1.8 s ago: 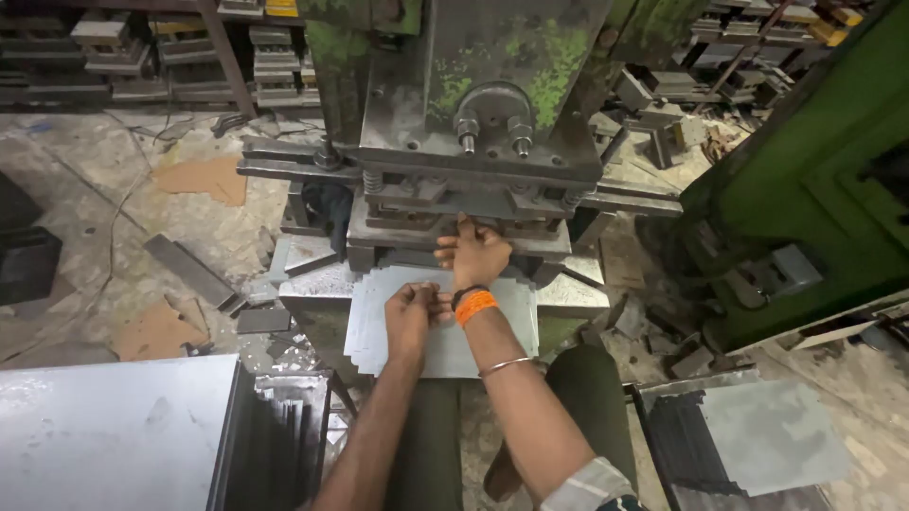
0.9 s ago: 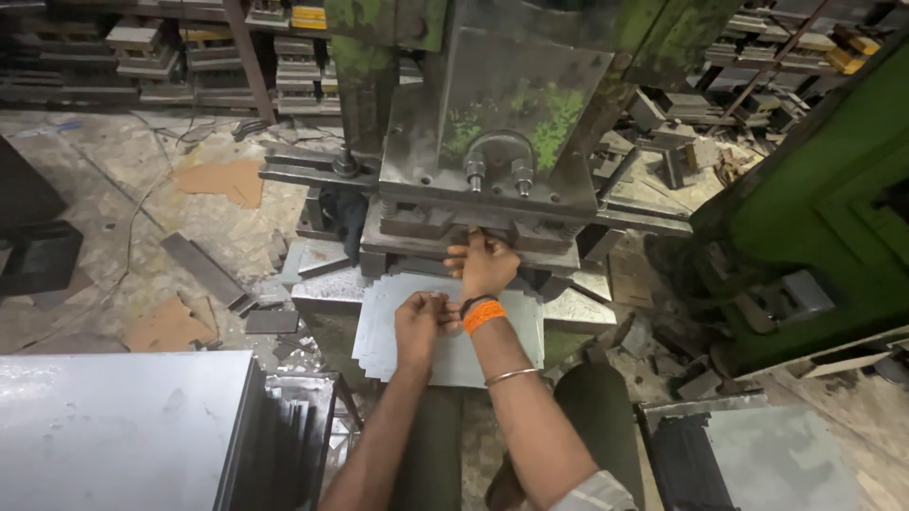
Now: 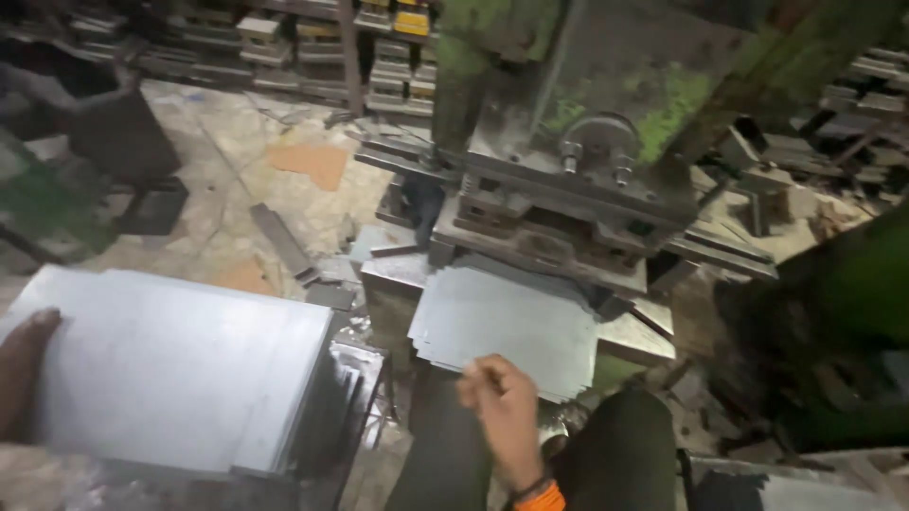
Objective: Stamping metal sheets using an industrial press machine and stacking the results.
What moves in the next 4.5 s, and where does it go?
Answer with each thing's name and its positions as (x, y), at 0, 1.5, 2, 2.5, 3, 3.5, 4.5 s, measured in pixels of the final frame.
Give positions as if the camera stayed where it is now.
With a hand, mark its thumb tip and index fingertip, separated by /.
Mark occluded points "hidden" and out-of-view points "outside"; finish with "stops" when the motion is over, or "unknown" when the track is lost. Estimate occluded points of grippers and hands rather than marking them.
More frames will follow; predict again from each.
grey metal sheet: (168, 369) (562, 233) (563, 231) (561, 231) (561, 228) (551, 255) (531, 311)
left hand: (40, 315)/(56, 321) (477, 320)/(500, 332) (493, 334)/(503, 340) (496, 333)/(505, 343) (494, 329)/(504, 341) (494, 330)/(503, 342) (470, 306)/(478, 307)
right hand: (471, 377)/(460, 376) (547, 234)/(534, 243) (555, 224)/(544, 239) (553, 244)/(546, 257) (555, 242)/(547, 255) (551, 243)/(544, 254) (520, 358)/(508, 364)

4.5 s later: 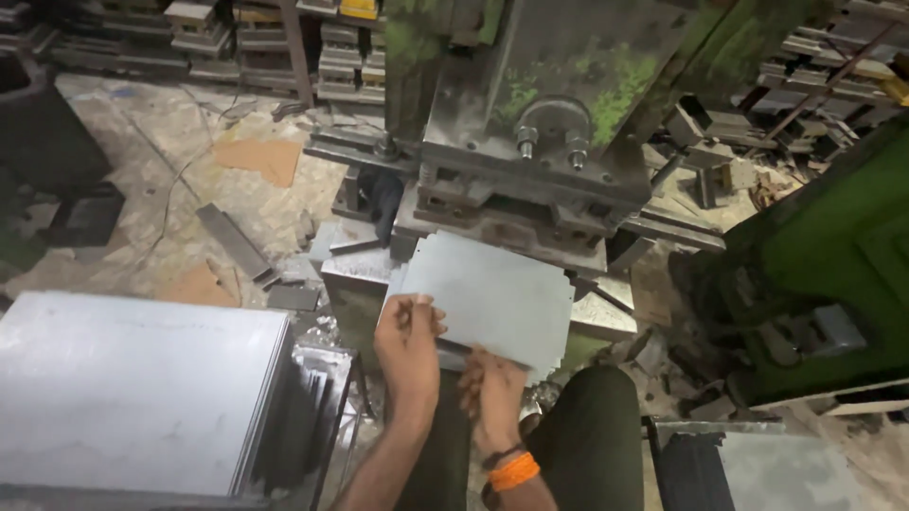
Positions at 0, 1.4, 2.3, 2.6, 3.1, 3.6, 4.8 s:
grey metal sheet: (489, 301) hidden (462, 319) (462, 319) (462, 319) (462, 319) hidden
grey metal sheet: (131, 390) (492, 293) (504, 208) (507, 211) (507, 208) (502, 209) (481, 282)
left hand: (422, 306)/(431, 306) (403, 301)/(393, 294) (438, 276)/(451, 280) (445, 282)/(452, 282) (446, 280)/(450, 279) (445, 281)/(448, 280) (417, 301)/(421, 300)
right hand: (481, 351)/(470, 358) (465, 377)/(473, 346) (494, 214)/(485, 220) (499, 210)/(491, 221) (493, 221)/(488, 236) (493, 219)/(487, 234) (479, 323)/(475, 327)

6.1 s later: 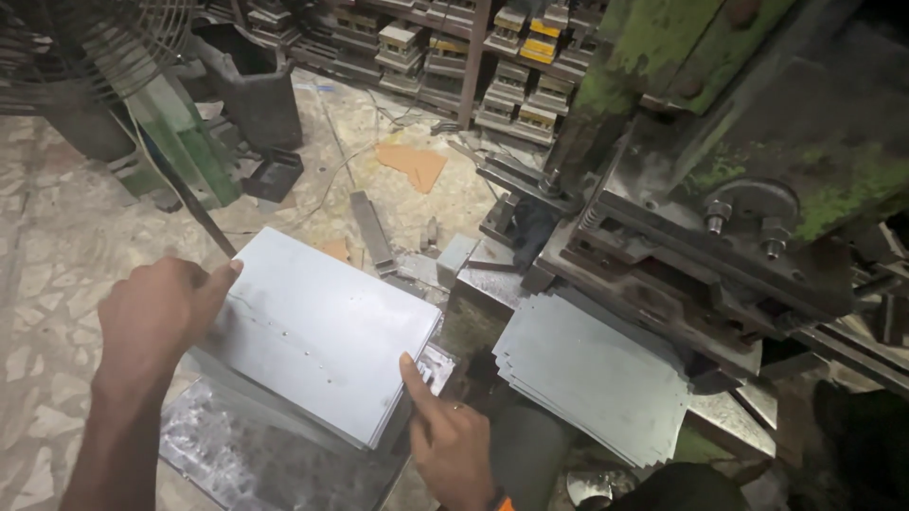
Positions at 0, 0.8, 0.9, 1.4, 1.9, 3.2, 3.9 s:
grey metal sheet: (315, 334) (327, 321) (327, 322) (323, 285) (576, 355) (672, 293) (665, 285)
left hand: (229, 274)/(201, 307) (261, 234)/(244, 241) (264, 226)/(247, 237) (275, 175)/(260, 186) (507, 277)/(502, 276) (586, 360)/(592, 366) (579, 356)/(586, 363)
right hand: (423, 420)/(405, 359) (406, 334)/(454, 278) (406, 314)/(428, 281) (424, 313)/(443, 288) (548, 427)/(575, 390) (661, 287)/(642, 295) (645, 293)/(636, 306)

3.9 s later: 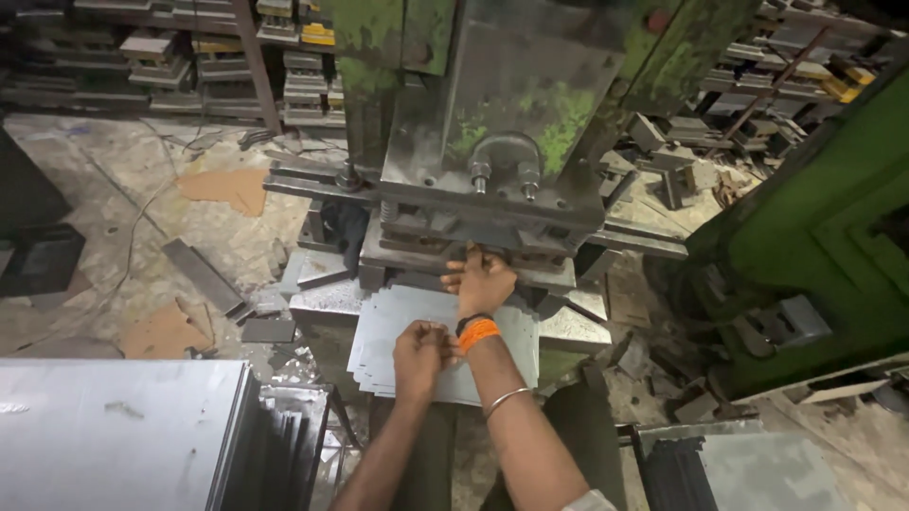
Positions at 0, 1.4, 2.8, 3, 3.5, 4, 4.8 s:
grey metal sheet: (486, 234) (482, 247) (461, 358) stops
grey metal sheet: (108, 437) (238, 387) (492, 289) (487, 258) (497, 233) (501, 233) (489, 259)
left hand: (438, 329)/(447, 332) (19, 376)/(14, 367) (407, 276)/(405, 283) (422, 289)/(425, 289) (440, 306)/(445, 306) (445, 305)/(450, 305) (444, 309)/(451, 312)
right hand: (472, 248)/(469, 262) (478, 264)/(471, 273) (505, 325)/(504, 345) (496, 264)/(488, 279) (493, 233)/(484, 239) (487, 247)/(483, 258) (489, 252)/(480, 264)

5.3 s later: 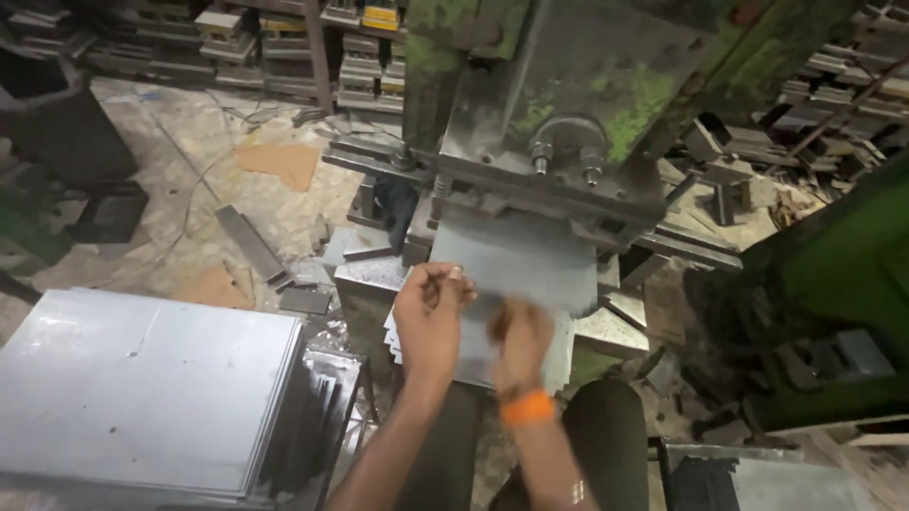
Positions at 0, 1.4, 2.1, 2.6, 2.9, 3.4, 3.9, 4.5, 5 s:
grey metal sheet: (514, 263) (483, 339) stops
grey metal sheet: (139, 390) (126, 357) (333, 309) (514, 277) (517, 233) (536, 225) (535, 224) (522, 234) (509, 244)
left hand: (453, 273)/(459, 274) outside (198, 299)/(196, 292) (423, 260)/(428, 254) (424, 271)/(440, 276) (465, 303)/(473, 304) (466, 301)/(475, 307) (436, 305)/(443, 297) (184, 306)/(127, 283)
right hand: (512, 297)/(503, 308) (306, 443)/(247, 392) (368, 450)/(386, 380) (508, 319)/(516, 336) (514, 232)/(502, 247) (523, 223)/(511, 234) (518, 238)/(513, 250) (518, 242)/(510, 255) (514, 273)/(508, 277)

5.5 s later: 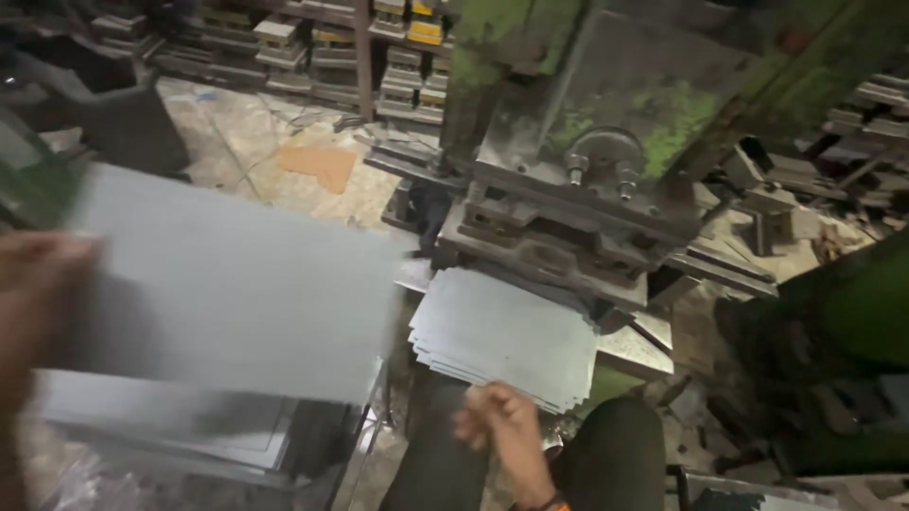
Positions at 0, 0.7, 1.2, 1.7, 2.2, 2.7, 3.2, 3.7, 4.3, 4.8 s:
grey metal sheet: (346, 318) (541, 289) (570, 251) (574, 248) (574, 246) (569, 249) (564, 252) (497, 349) stops
grey metal sheet: (163, 412) (163, 412) (163, 412) (163, 412) (163, 412) (163, 412) (163, 412) (152, 361) (518, 321) (558, 283)
right hand: (477, 395)/(473, 396) (569, 315)/(559, 326) (563, 248)/(543, 255) (559, 248)/(550, 261) (559, 254)/(547, 268) (559, 257)/(548, 267) (562, 275)/(557, 281) (421, 377)/(417, 380) (475, 420)/(496, 380) (558, 329)/(556, 326)

